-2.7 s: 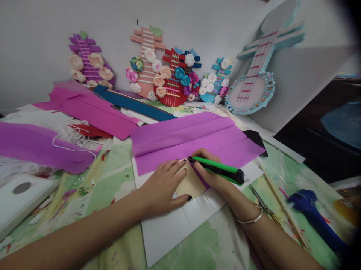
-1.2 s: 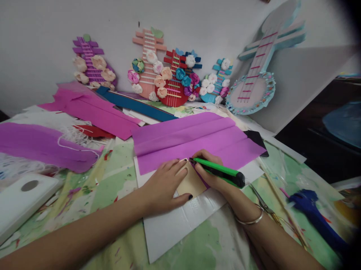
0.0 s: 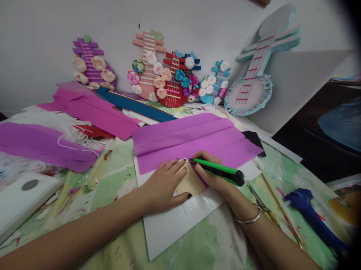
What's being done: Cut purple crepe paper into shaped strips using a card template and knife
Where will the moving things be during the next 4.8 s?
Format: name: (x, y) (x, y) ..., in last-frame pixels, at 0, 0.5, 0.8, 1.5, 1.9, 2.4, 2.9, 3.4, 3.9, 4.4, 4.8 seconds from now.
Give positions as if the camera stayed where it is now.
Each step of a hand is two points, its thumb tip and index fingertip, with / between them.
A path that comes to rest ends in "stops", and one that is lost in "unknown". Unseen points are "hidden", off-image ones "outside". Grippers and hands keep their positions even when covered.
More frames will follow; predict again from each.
green and black utility knife: (218, 170) (219, 170) (219, 170) (220, 168) (221, 168) (222, 168) (221, 169) (222, 176) (224, 179) stops
right hand: (197, 164)/(194, 162) (197, 165)/(194, 162) (198, 165)/(194, 162) (198, 166)/(194, 163) (199, 166)/(195, 164) (199, 167)/(196, 164) (200, 168)/(197, 165) (199, 173)/(196, 167) (203, 173)/(198, 168) stops

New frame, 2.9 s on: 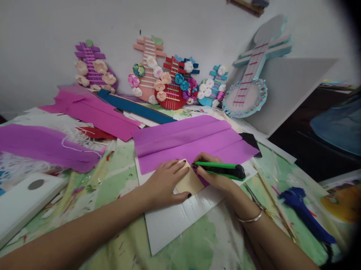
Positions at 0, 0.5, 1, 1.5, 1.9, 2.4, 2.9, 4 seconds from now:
green and black utility knife: (219, 169) (220, 175) (222, 178) (222, 181) (222, 180) (223, 181) (225, 182) (226, 183)
right hand: (199, 168)/(196, 166) (198, 173)/(196, 167) (202, 173)/(197, 168) (202, 174)/(198, 169) (202, 175)/(198, 169) (202, 175)/(198, 170) (204, 176)/(200, 171) (205, 177)/(201, 172)

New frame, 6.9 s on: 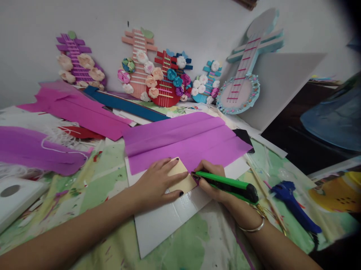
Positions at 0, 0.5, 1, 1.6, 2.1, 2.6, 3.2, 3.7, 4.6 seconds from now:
green and black utility knife: (225, 184) (226, 184) (225, 182) (228, 183) (228, 183) (227, 183) (228, 184) (229, 187) (230, 203)
right hand: (201, 179)/(198, 177) (201, 180)/(199, 178) (201, 180)/(198, 177) (203, 180)/(200, 178) (203, 179)/(200, 177) (202, 180)/(199, 177) (202, 181)/(200, 180) (203, 182)/(200, 181) (211, 192)/(203, 188)

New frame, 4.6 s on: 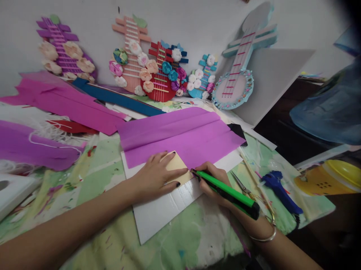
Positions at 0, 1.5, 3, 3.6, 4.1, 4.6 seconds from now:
green and black utility knife: (224, 190) (227, 194) (231, 197) (234, 195) (237, 181) (194, 131)
right hand: (206, 181)/(199, 177) (207, 184)/(199, 178) (210, 186)/(202, 182) (209, 186)/(205, 182) (207, 167)/(207, 161) (176, 136)/(179, 131)

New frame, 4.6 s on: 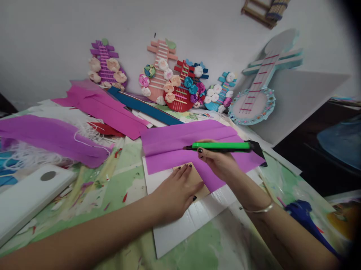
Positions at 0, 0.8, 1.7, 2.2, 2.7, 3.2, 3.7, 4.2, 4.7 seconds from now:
green and black utility knife: (218, 147) (202, 149) (209, 147) (210, 147) (208, 147) (207, 147) (207, 147) (199, 153) (199, 154)
right hand: (200, 150)/(201, 144) (197, 143)/(199, 150) (205, 141)/(205, 147) (206, 140)/(206, 146) (203, 142)/(204, 147) (203, 142)/(204, 147) (202, 142)/(203, 148) (191, 150)/(198, 155) (189, 152)/(197, 157)

